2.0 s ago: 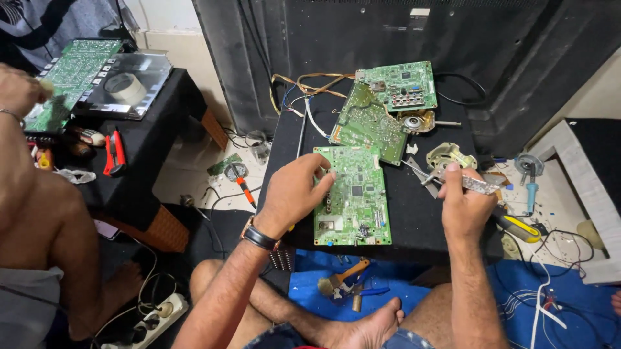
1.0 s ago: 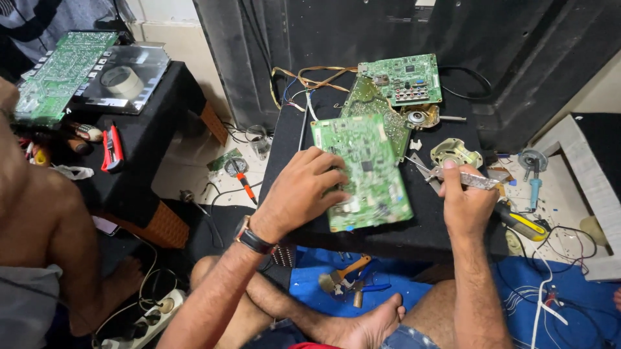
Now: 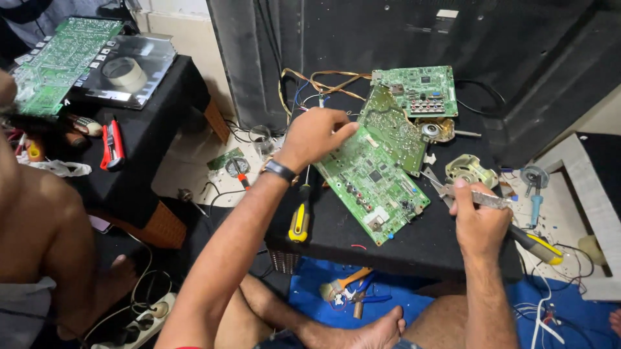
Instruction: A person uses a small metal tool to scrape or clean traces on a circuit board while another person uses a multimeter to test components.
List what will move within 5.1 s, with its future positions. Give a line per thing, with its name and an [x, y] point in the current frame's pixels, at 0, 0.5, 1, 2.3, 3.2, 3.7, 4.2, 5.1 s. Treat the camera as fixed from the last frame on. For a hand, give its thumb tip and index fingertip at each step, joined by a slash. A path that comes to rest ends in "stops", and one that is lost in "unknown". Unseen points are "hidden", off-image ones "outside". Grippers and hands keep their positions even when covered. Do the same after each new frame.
light green circuit board with silver tuner: [372, 182] [379, 181] [380, 164] [373, 160] stops
flat metal scraping tool: [475, 197] [480, 195] [481, 194] [451, 194] [444, 198] stops
left hand: [353, 125]/[343, 131] [370, 128]/[340, 132] [364, 113]/[338, 141] [344, 130]/[332, 140] [345, 130]/[339, 144] [344, 131]/[339, 146] [345, 130]/[340, 143] [343, 130]/[340, 140]
right hand: [461, 182]/[454, 202] [462, 182]/[455, 191] [465, 181]/[457, 193] [434, 189]/[434, 195] [429, 191]/[433, 205] stops

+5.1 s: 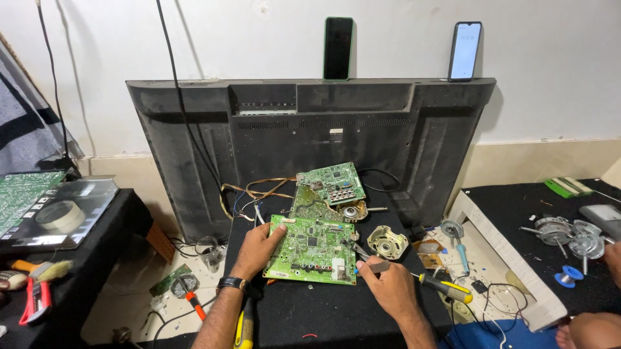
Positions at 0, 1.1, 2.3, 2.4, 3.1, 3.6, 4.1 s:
flat metal scraping tool: [375, 268] [372, 277] [369, 282] [371, 281] [373, 278] stops
left hand: [282, 230]/[282, 239] [284, 235]/[275, 249] stops
right hand: [361, 266]/[369, 280] [354, 272]/[360, 288] [352, 277]/[360, 296] [352, 276]/[360, 294] [352, 274]/[359, 290] [353, 272]/[359, 288] [352, 273]/[357, 284]

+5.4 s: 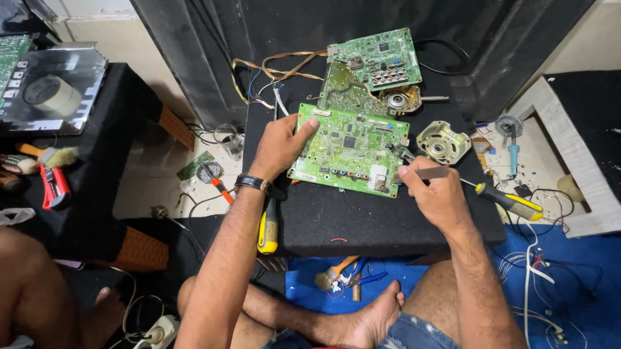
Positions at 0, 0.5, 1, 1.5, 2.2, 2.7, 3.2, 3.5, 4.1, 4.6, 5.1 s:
left hand: [319, 124]/[298, 144] [316, 122]/[302, 140] [316, 122]/[301, 141] [316, 121]/[300, 140] [316, 123]/[305, 138] stops

